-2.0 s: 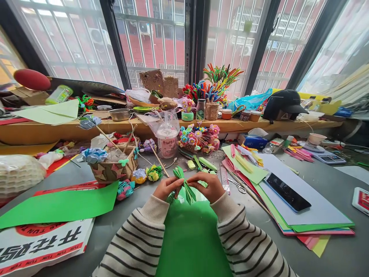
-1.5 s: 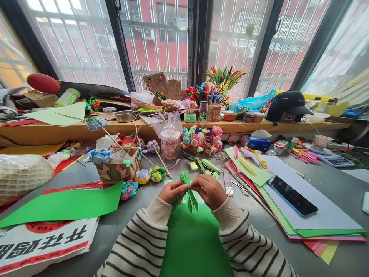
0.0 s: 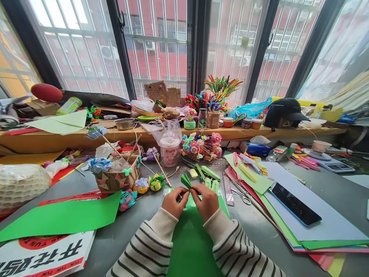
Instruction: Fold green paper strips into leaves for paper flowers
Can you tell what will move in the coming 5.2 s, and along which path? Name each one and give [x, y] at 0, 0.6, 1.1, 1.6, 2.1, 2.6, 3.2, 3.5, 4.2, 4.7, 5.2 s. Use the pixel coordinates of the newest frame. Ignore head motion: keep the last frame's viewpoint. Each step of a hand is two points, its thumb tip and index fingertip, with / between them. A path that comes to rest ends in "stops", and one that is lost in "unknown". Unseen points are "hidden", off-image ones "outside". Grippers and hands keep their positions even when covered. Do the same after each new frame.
bunch of folded green paper leaves: [188, 185] [187, 185] [187, 187] [186, 186] [187, 186] [187, 185] [187, 184] [190, 189] [192, 187] [193, 189] [189, 176]
tangle of thin dark thread: hidden hidden hidden hidden hidden hidden hidden [186, 205] [191, 201] [195, 196] [196, 194]
left hand: [190, 193]/[189, 195] [189, 193]/[188, 196] [189, 194]/[187, 198] [188, 193]/[187, 197] [189, 193]/[188, 196] [188, 192]/[187, 192] [188, 189]/[184, 184] [190, 193]/[191, 185] [189, 187]/[188, 188] [194, 192]/[192, 187] [186, 184]/[189, 188]
right hand: [193, 190]/[189, 188] [192, 190]/[189, 190] [191, 191]/[188, 190] [190, 190]/[186, 189] [191, 191]/[187, 188] [191, 190]/[187, 186] [194, 189]/[189, 187] [194, 191]/[190, 188] [196, 189]/[194, 182] [197, 188]/[193, 186] [193, 194]/[193, 178]

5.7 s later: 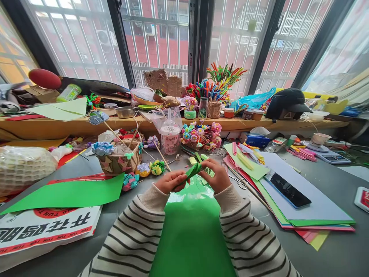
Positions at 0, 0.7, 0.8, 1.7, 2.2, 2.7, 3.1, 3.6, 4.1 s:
bunch of folded green paper leaves: [193, 171] [195, 182] [195, 181] [192, 176] [185, 163] [193, 179] [192, 172] [189, 177] [185, 179]
tangle of thin dark thread: [203, 176] [206, 173] [207, 173] [205, 171] [207, 171] [219, 164] [225, 162] [236, 160] [246, 158]
left hand: [188, 176]/[189, 183] [192, 185]/[191, 192] [192, 183]/[190, 190] [189, 177]/[187, 186] [183, 168]/[184, 175] [191, 181]/[188, 188] [187, 178]/[187, 186] [183, 179]/[183, 187] [179, 180]/[178, 188]
right hand: [198, 171]/[197, 169] [200, 170]/[198, 169] [200, 170]/[199, 169] [202, 166]/[201, 165] [202, 168]/[203, 166] [211, 161]/[211, 160] [219, 157]/[219, 156] [228, 153]/[229, 152] [240, 150]/[241, 150]

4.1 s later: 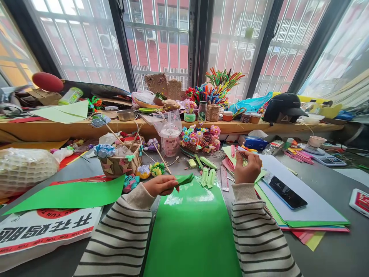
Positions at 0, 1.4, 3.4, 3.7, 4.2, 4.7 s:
bunch of folded green paper leaves: [184, 181] [164, 158] [129, 151] [174, 151] [183, 156] [182, 156]
tangle of thin dark thread: [244, 161] [199, 167] [203, 167] [198, 170] [187, 180] [187, 182]
left hand: [178, 182]/[178, 190] [163, 165]/[168, 168] [130, 158]/[137, 160] [173, 157]/[176, 161] [183, 160]/[186, 165] [182, 161]/[185, 166]
right hand: [238, 153]/[239, 152] [197, 156]/[195, 160] [205, 162]/[206, 158] [200, 163]/[199, 162] [188, 170]/[189, 172] [188, 173]/[187, 174]

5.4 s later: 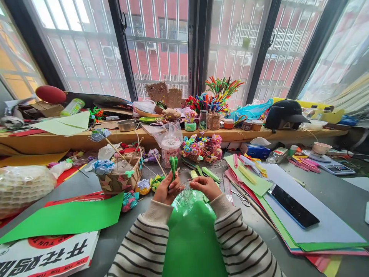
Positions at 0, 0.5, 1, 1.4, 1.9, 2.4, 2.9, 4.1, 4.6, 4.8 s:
bunch of folded green paper leaves: [174, 166] [178, 168] [158, 164] [149, 164] [132, 163] [132, 163] hidden [150, 144] [114, 134] [111, 136]
tangle of thin dark thread: [186, 195] [186, 197] [185, 188] [188, 182] [189, 180] [192, 179] [192, 178] [185, 180] [186, 172] [185, 172]
left hand: [174, 172]/[178, 176] [177, 173]/[181, 177] [159, 169]/[161, 172] [150, 168]/[154, 169] [134, 168]/[140, 169] [135, 167]/[141, 168] unknown
right hand: [189, 184]/[192, 186] [188, 188]/[190, 189] [199, 175]/[200, 177] [215, 167]/[215, 168] [239, 167]/[240, 168] [247, 164]/[247, 167] [241, 162]/[241, 164] [197, 179]/[197, 179] [234, 162]/[234, 162] [235, 163]/[236, 165]

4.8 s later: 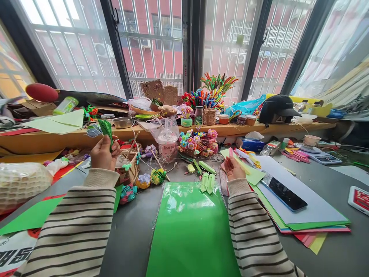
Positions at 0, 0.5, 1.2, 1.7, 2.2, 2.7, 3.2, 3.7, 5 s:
bunch of folded green paper leaves: [107, 131] [136, 137] [176, 146] [192, 143] [191, 141] [194, 141] [183, 146] [180, 146] [158, 147]
tangle of thin dark thread: [182, 165] [191, 166] [198, 168] [200, 168] [195, 162] [192, 166] [189, 168] [189, 168] [188, 161]
right hand: [230, 155]/[230, 158] [217, 156]/[220, 157] [212, 156]/[215, 156] [209, 157]/[211, 157] [197, 163]/[197, 153] [189, 168]/[190, 169] [193, 161]/[193, 163] [194, 160]/[192, 162] [211, 152]/[210, 153]

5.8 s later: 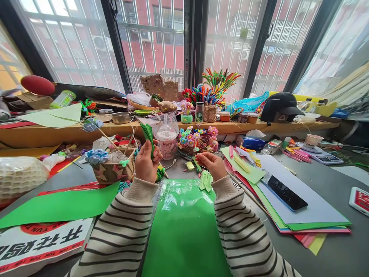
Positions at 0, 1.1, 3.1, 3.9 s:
bunch of folded green paper leaves: [149, 137] [179, 144] hidden [167, 160]
tangle of thin dark thread: [184, 160] [188, 163] [181, 166] [189, 182]
left hand: [150, 141]/[157, 143] [179, 150]/[185, 153] unknown
right hand: [199, 155]/[197, 156] [199, 155]/[198, 158] [264, 156]/[259, 158] [181, 170]/[180, 147]

